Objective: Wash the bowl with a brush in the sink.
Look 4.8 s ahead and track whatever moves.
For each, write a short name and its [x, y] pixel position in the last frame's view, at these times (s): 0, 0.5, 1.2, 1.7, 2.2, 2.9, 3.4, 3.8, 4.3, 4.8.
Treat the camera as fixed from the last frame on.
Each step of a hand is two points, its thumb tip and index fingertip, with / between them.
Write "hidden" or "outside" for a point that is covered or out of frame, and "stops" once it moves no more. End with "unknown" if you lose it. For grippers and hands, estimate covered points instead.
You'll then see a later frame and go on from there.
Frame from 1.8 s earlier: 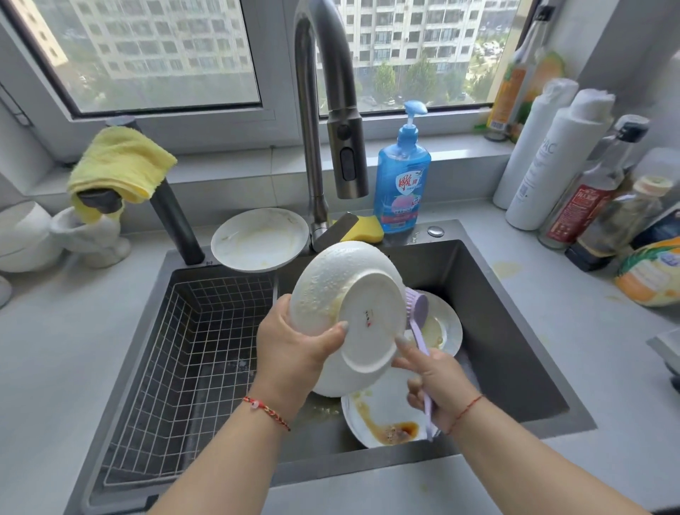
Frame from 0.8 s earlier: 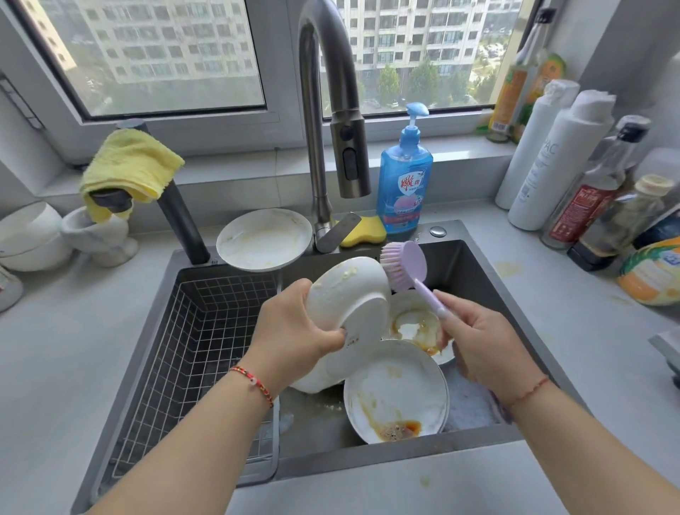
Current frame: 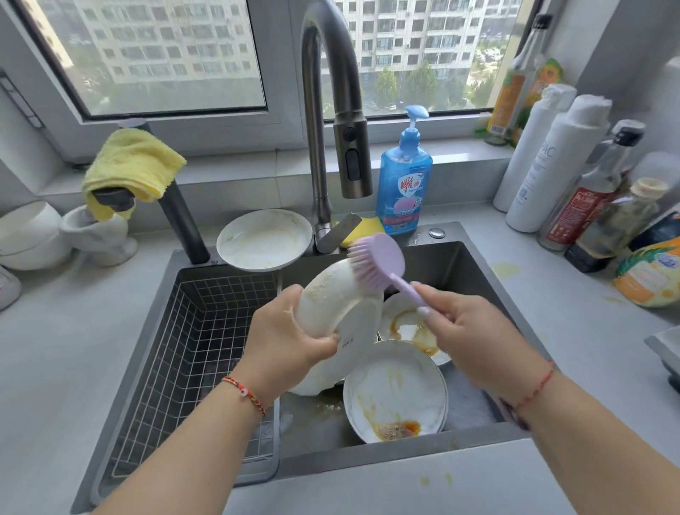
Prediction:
purple dish brush: [404, 287] [413, 302] [421, 288] [426, 302] [401, 294] [402, 336] [428, 306] [411, 277] [421, 295] [401, 292]
shallow white bowl: [337, 324] [331, 316] [355, 328] [337, 314] [334, 321] [320, 297] [352, 315] [356, 339] [333, 317] [329, 327]
left hand: [339, 334]/[313, 316] [335, 325]/[310, 308] [348, 330]/[318, 301] [338, 329]/[312, 309] [334, 332]/[307, 316] [331, 312]/[298, 290] [338, 320]/[313, 290] [351, 347]/[334, 312] [326, 327]/[307, 300] [328, 336]/[303, 309]
right hand: [419, 307]/[398, 275] [429, 318]/[407, 300] [392, 340]/[411, 307] [437, 315]/[420, 302] [410, 321]/[390, 280] [401, 342]/[390, 343] [390, 329]/[408, 323] [393, 334]/[405, 298] [431, 307]/[411, 287] [408, 313]/[384, 285]

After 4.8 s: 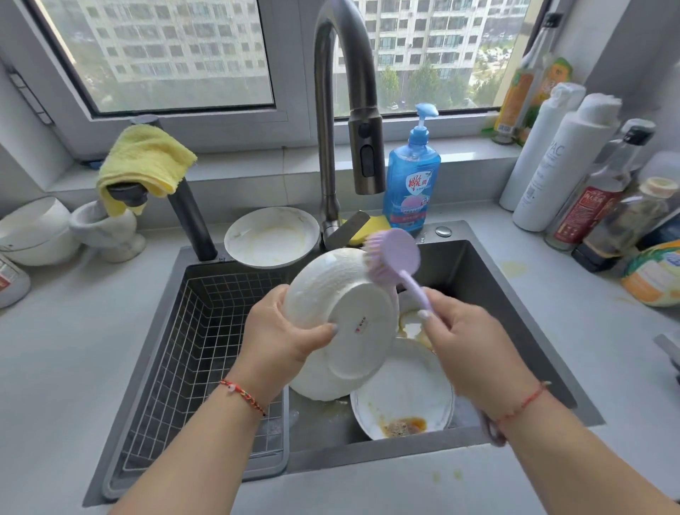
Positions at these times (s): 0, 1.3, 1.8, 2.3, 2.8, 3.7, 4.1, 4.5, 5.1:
purple dish brush: [413, 288] [399, 302] [387, 278] [391, 291] [396, 325] [420, 333] [428, 334] [437, 335] [475, 340]
shallow white bowl: [341, 323] [327, 308] [314, 289] [309, 290] [262, 269] [259, 230] [270, 232] stops
left hand: [340, 331]/[315, 305] [321, 304]/[299, 279] [303, 284]/[290, 258] [295, 285]/[283, 258] [273, 268]/[234, 243] [253, 267]/[262, 254] [262, 254]/[274, 254] [263, 264]/[276, 264] [356, 367]/[358, 354]
right hand: [420, 309]/[396, 281] [410, 320]/[386, 286] [403, 290]/[388, 261] [405, 304]/[388, 278] [408, 346]/[384, 329] [430, 349]/[418, 317] [438, 346]/[429, 314] [447, 355]/[441, 321] [483, 363]/[473, 331]

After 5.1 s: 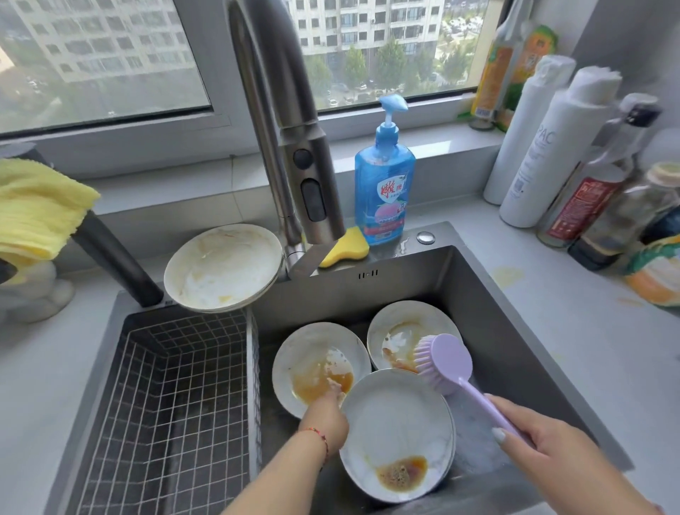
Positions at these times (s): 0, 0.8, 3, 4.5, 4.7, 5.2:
purple dish brush: [478, 397] [506, 408] [372, 420] [441, 402] [403, 480] [447, 434]
shallow white bowl: [397, 434] [408, 435] [391, 412] [375, 413] [372, 413] [369, 414]
left hand: [341, 412]/[343, 392] [367, 406]/[375, 410] [316, 379]/[339, 376] [303, 381]/[328, 371] [298, 374]/[321, 367] [301, 383]/[323, 375]
right hand: [490, 425]/[475, 387] [523, 432]/[499, 390] [387, 428]/[373, 399] [471, 424]/[429, 369] [422, 487]/[399, 467] [461, 433]/[431, 396]

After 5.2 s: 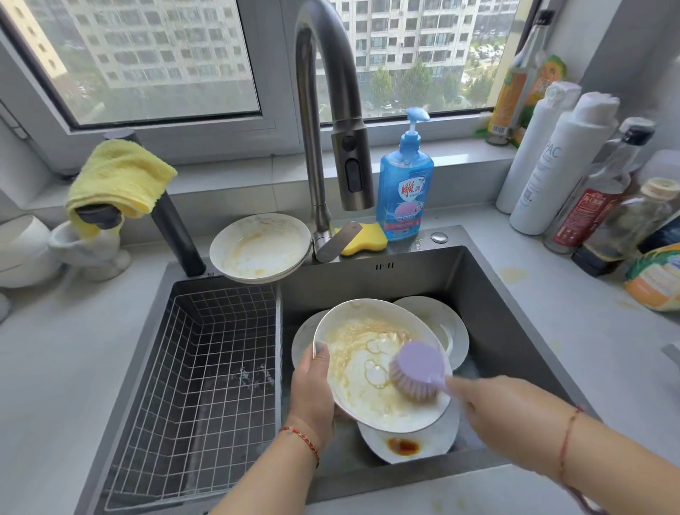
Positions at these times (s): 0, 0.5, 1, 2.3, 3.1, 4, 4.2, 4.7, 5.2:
purple dish brush: [446, 384] [426, 343] [394, 344] [446, 369] [400, 340] [441, 345] [450, 329] [442, 298] [445, 318]
shallow white bowl: [381, 364] [386, 359] [388, 369] [369, 368] [358, 359] [371, 322] [370, 328] [379, 368] [352, 335]
left hand: [325, 339]/[343, 336] [325, 338]/[344, 332] [329, 343]/[348, 338] [373, 417]/[374, 387] [361, 358]/[344, 344] [375, 337]/[344, 308] [369, 349]/[334, 313] [376, 366]/[353, 328] [355, 344]/[327, 327]
right hand: [458, 382]/[434, 356] [444, 358]/[418, 319] [403, 351]/[389, 352] [415, 338]/[410, 361] [412, 366]/[390, 326] [413, 340]/[407, 344] [411, 346]/[426, 344] [420, 359]/[434, 319] [451, 338]/[434, 305]

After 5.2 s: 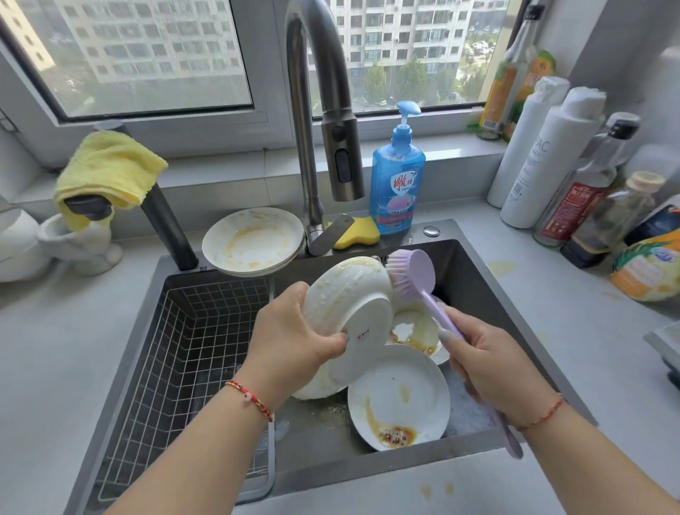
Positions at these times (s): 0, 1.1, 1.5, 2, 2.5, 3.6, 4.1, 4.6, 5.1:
purple dish brush: [435, 308] [415, 304] [432, 323] [437, 316] [416, 279] [350, 325] [353, 333] [407, 343] [425, 303]
shallow white bowl: [343, 325] [336, 329] [342, 317] [359, 321] [356, 338] [329, 333] [331, 337] [329, 302] [341, 332]
left hand: [346, 334]/[318, 317] [342, 339]/[314, 323] [347, 332]/[320, 315] [357, 341]/[323, 305] [354, 343]/[329, 319] [329, 322]/[315, 311] [329, 321]/[312, 312] [330, 315]/[295, 285] [325, 343]/[297, 305]
right hand: [440, 327]/[423, 295] [420, 325]/[393, 288] [421, 335]/[415, 327] [406, 338]/[414, 319] [399, 330]/[405, 288] [361, 362]/[344, 314] [365, 369]/[348, 325] [384, 334]/[381, 345] [382, 340]/[398, 319]

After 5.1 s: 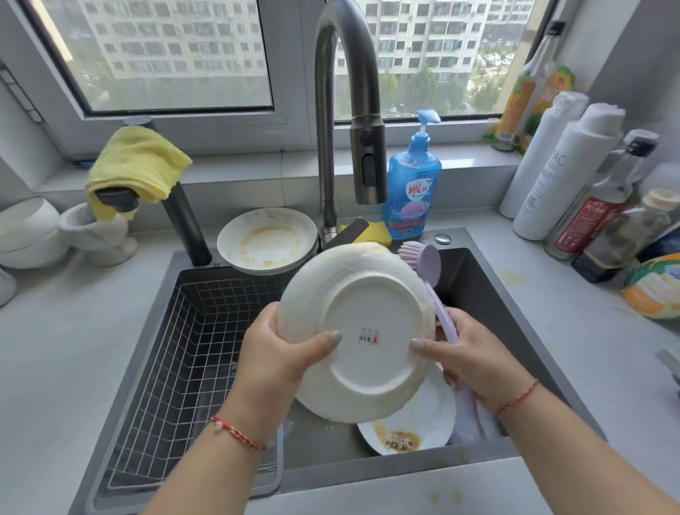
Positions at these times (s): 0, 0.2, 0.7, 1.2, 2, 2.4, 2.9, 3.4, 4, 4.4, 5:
purple dish brush: [441, 308] [433, 286] [432, 308] [396, 326] [389, 315] [396, 297] [407, 338] [408, 330] [426, 334] [428, 333] [444, 341]
shallow white bowl: [357, 332] [362, 340] [347, 321] [346, 335] [332, 314] [326, 309] [259, 267] [262, 239] [260, 238] [265, 233] [267, 233]
left hand: [344, 343]/[315, 304] [352, 354]/[325, 307] [352, 340]/[322, 306] [343, 335]/[322, 303] [331, 313]/[312, 282] [322, 307]/[302, 275] [268, 268]/[238, 238] [264, 255]/[260, 241] [248, 295]/[263, 276] [287, 259]/[270, 266] [288, 258]/[290, 257]
right hand: [398, 342]/[412, 323] [407, 339]/[415, 307] [431, 337]/[408, 318] [392, 367]/[387, 321] [400, 340]/[379, 296] [408, 319]/[383, 283] [419, 359]/[407, 345] [421, 334]/[396, 331] [439, 344]/[417, 323] [443, 340]/[421, 318] [459, 355]/[434, 336]

